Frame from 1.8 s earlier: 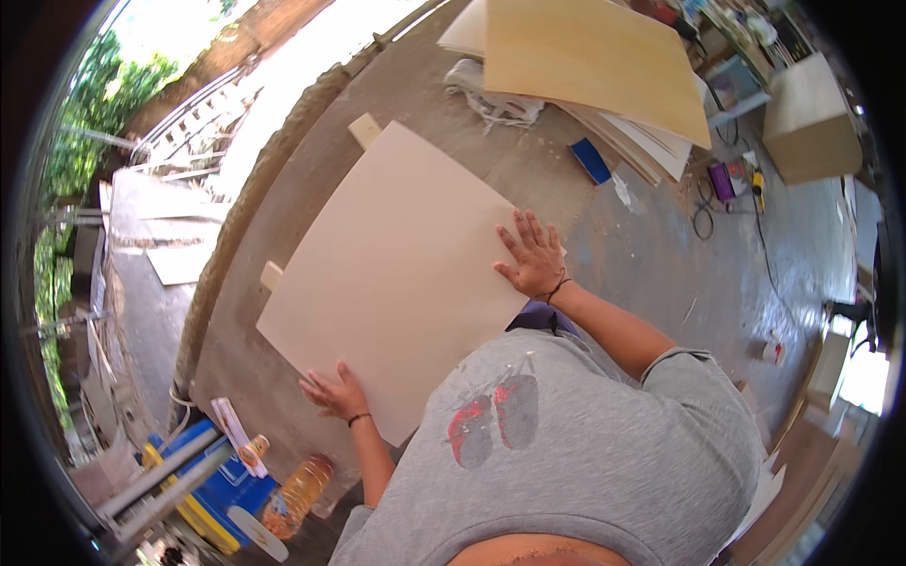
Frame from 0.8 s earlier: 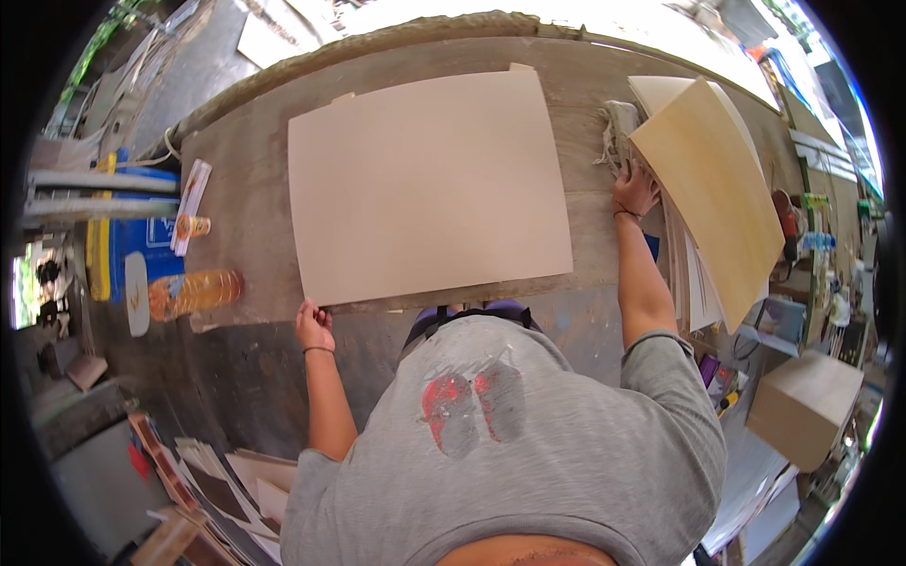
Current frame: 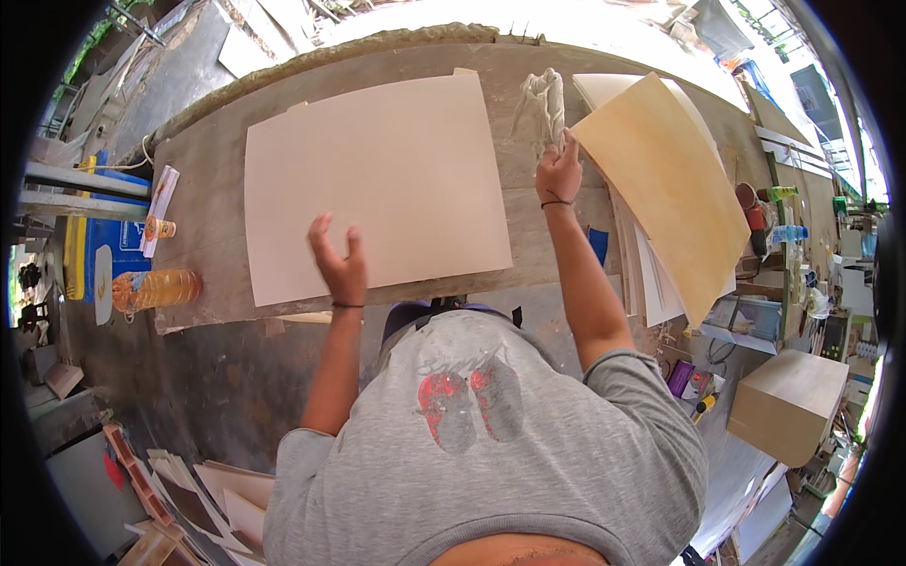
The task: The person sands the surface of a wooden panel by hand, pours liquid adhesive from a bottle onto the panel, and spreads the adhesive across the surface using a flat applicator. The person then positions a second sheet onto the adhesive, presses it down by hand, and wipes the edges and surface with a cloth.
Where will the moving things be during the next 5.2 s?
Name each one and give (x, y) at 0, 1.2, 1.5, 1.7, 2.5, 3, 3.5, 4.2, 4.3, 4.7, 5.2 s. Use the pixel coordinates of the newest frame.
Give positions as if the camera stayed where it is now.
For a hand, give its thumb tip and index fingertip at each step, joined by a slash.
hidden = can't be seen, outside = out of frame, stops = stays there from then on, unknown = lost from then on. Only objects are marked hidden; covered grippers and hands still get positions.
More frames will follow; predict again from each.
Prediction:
white cloth rag: (545, 110) (576, 438) (491, 286) (432, 253) (446, 217) (427, 230) (425, 153) (425, 72) (444, 147) (396, 232) (406, 249)
left hand: (354, 228)/(331, 216) (523, 374)/(531, 360) (351, 204)/(329, 182) (298, 211)/(257, 204) (290, 207)/(248, 212) (278, 201)/(246, 215) (276, 212)/(246, 227) (269, 226)/(245, 238) (270, 238)/(249, 251) (278, 236)/(260, 254) (265, 263)/(267, 276)
right hand: (551, 150)/(566, 134) (563, 442)/(576, 433) (505, 309)/(525, 279) (455, 267)/(441, 245) (480, 244)/(467, 220) (475, 273)/(458, 250) (476, 187)/(457, 166) (461, 89)/(439, 68) (486, 168)/(450, 157) (453, 244)/(420, 252) (470, 249)/(426, 252)

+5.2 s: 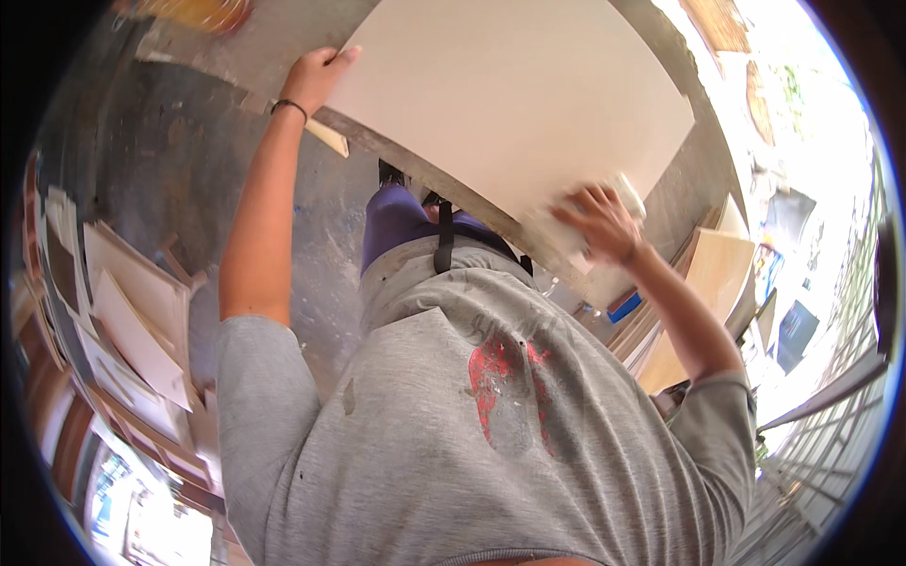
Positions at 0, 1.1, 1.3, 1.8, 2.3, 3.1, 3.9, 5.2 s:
white cloth rag: (578, 219) (370, 79) (371, 74) (414, 5) outside (528, 218) (690, 86) (608, 92)
left hand: (362, 50)/(341, 62) (308, 30)/(371, 62) (293, 36)/(367, 59) (367, 61)/(365, 79) (368, 81)/(356, 88) (407, 40)/(370, 48) (396, 34)/(359, 45) (405, 36)/(368, 52)
right hand: (578, 237)/(548, 206) (389, 74)/(355, 62) (386, 76)/(356, 59) (429, 15)/outside outside (523, 237)/(541, 196) (695, 102)/(703, 84) (607, 122)/(614, 85)

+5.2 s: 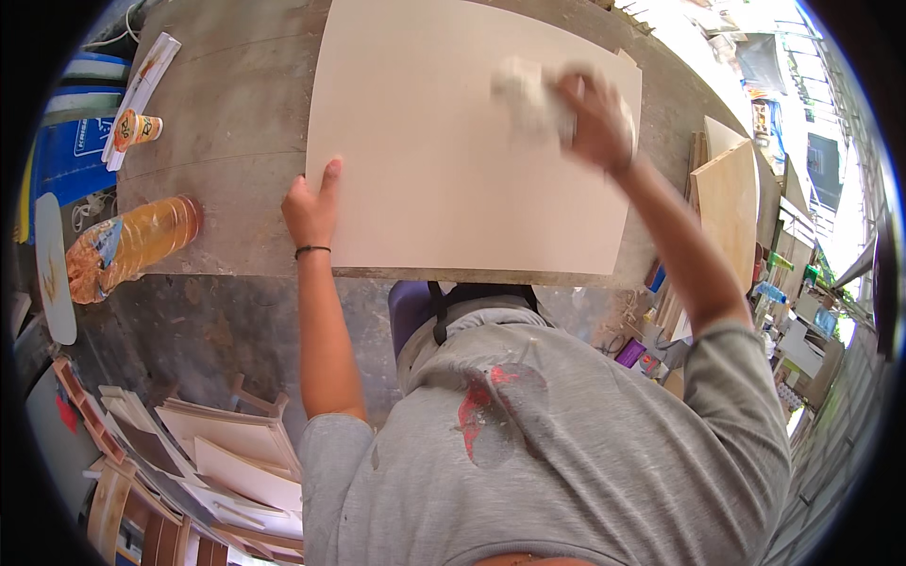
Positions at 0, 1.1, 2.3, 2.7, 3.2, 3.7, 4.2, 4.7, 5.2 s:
white cloth rag: (545, 102) (517, 248) (431, 186) outside (429, 249) (352, 133) outside (398, 20) (452, 95)
yellowish plywood panel: (271, 271) (271, 271) (271, 271) (271, 271) (271, 271) (271, 271) (271, 271) (271, 271) (282, 238)
left hand: (340, 160)/(319, 184) (335, 159)/(326, 186) (319, 165)/(346, 187) (315, 164)/(338, 185) (302, 201)/(346, 202) (306, 212)/(344, 219) (324, 211)/(342, 218) (332, 270)/(346, 267) (353, 239)/(362, 219)
right hand: (559, 132)/(547, 93) (524, 245)/(506, 215) (444, 191)/(412, 169) outside (448, 254)/(413, 240) (370, 138)/(341, 114) outside (406, 26)/(385, 4) (458, 89)/(439, 49)

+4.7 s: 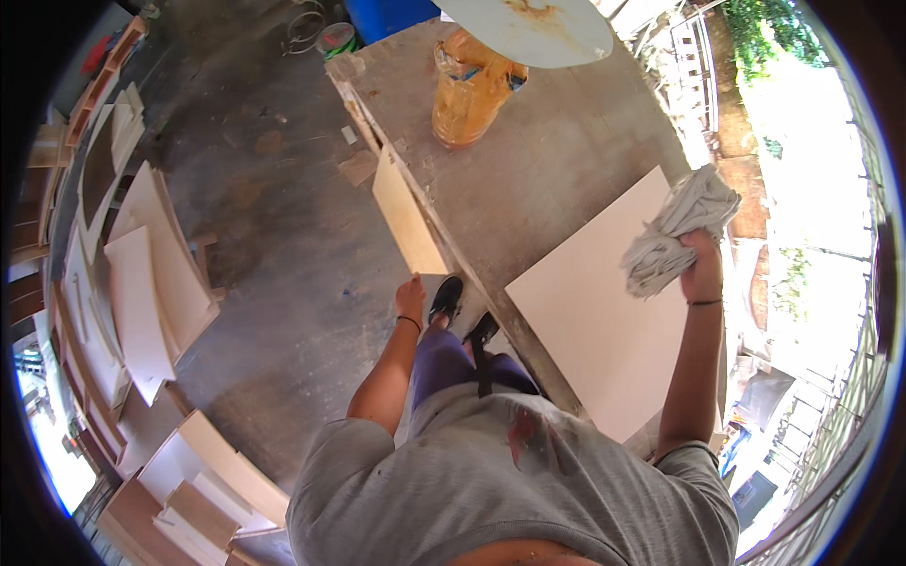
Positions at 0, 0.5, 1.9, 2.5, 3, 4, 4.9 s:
white cloth rag: (682, 226) (663, 283) (575, 447) (610, 504) (609, 521) (634, 460) (622, 475)
yellowish plywood panel: (405, 215) (412, 212) (347, 437) (539, 468) (642, 374) (651, 352) (643, 331)
left hand: (413, 273)/(418, 282) (428, 268)/(444, 262) (316, 482)/(323, 468) (445, 502)/(445, 474) (567, 417)/(571, 393) (600, 410)/(581, 403) (476, 435)/(458, 418)
right hand: (686, 237)/(683, 210) (687, 293)/(681, 260) (575, 459)/(573, 432) (609, 506)/(614, 481) (602, 527)/(614, 504) (617, 465)/(640, 456) (622, 468)/(646, 458)

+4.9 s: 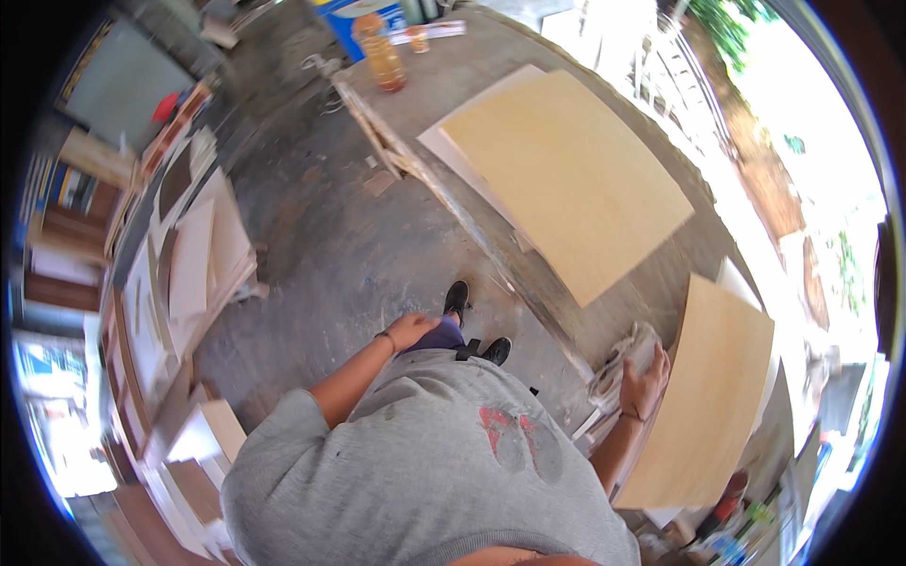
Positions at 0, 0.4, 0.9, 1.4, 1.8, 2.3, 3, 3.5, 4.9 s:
dark brown laminate sheet with pale back: hidden (163, 274) (163, 274) (163, 274) (163, 274) (157, 282) (132, 341) (135, 340) (709, 365)
left hand: (440, 322)/(431, 320) (382, 367)/(399, 382) (339, 411)/(365, 414) (318, 432)/(343, 429) (261, 408)/(286, 418) (236, 409)/(258, 425) (140, 335)/(128, 322) (104, 349)/(100, 330) (372, 162)/(379, 151)
right hand: (630, 362)/(658, 343) (575, 284)/(567, 272) (291, 304)/(292, 301) (193, 296)/(197, 303) (186, 265)/(193, 270) (167, 258)/(168, 261) (152, 372)/(154, 369) (167, 379)/(174, 359) (677, 553)/(707, 517)

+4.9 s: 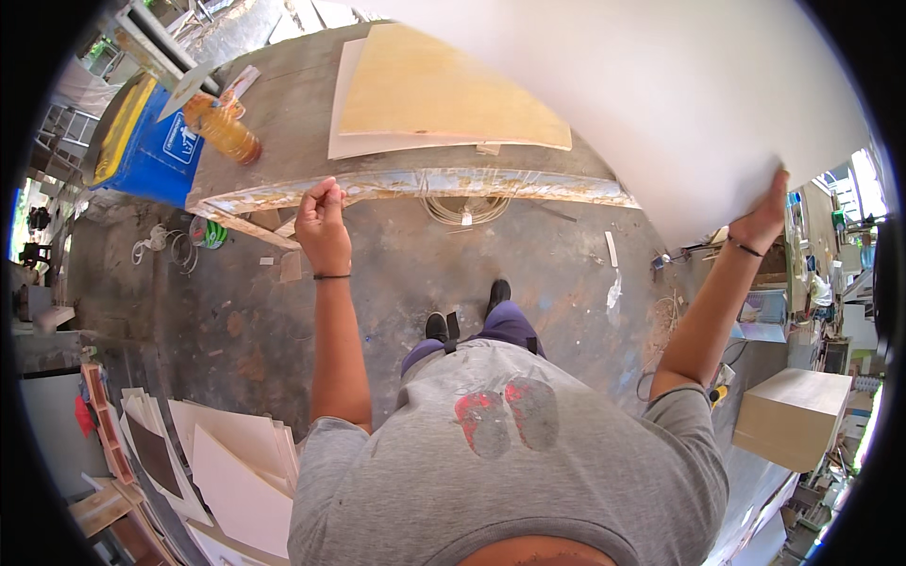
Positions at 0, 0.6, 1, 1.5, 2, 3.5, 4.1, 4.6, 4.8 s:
dark brown laminate sheet with pale back: (679, 92) (714, 75) (734, 101) (581, 43) (496, 43) (475, 58) (469, 59) (475, 68) (471, 67)
left hand: (332, 188)/(327, 177) (481, 85)/(453, 68) (602, 183)/(607, 182) (488, 81)/(482, 75) (350, 126)/(349, 129) (334, 136)/(339, 149) (336, 164)/(344, 162) (358, 159)/(356, 168) (356, 162)/(357, 171)
right hand: (782, 172)/(768, 149) (793, 108)/(784, 94) (819, 148)/(811, 133) (752, 73)/(742, 68) (608, 38)/(600, 32) (577, 37)/(564, 33) (593, 41)/(580, 39) (584, 43)/(575, 37) (580, 41)/(570, 35)

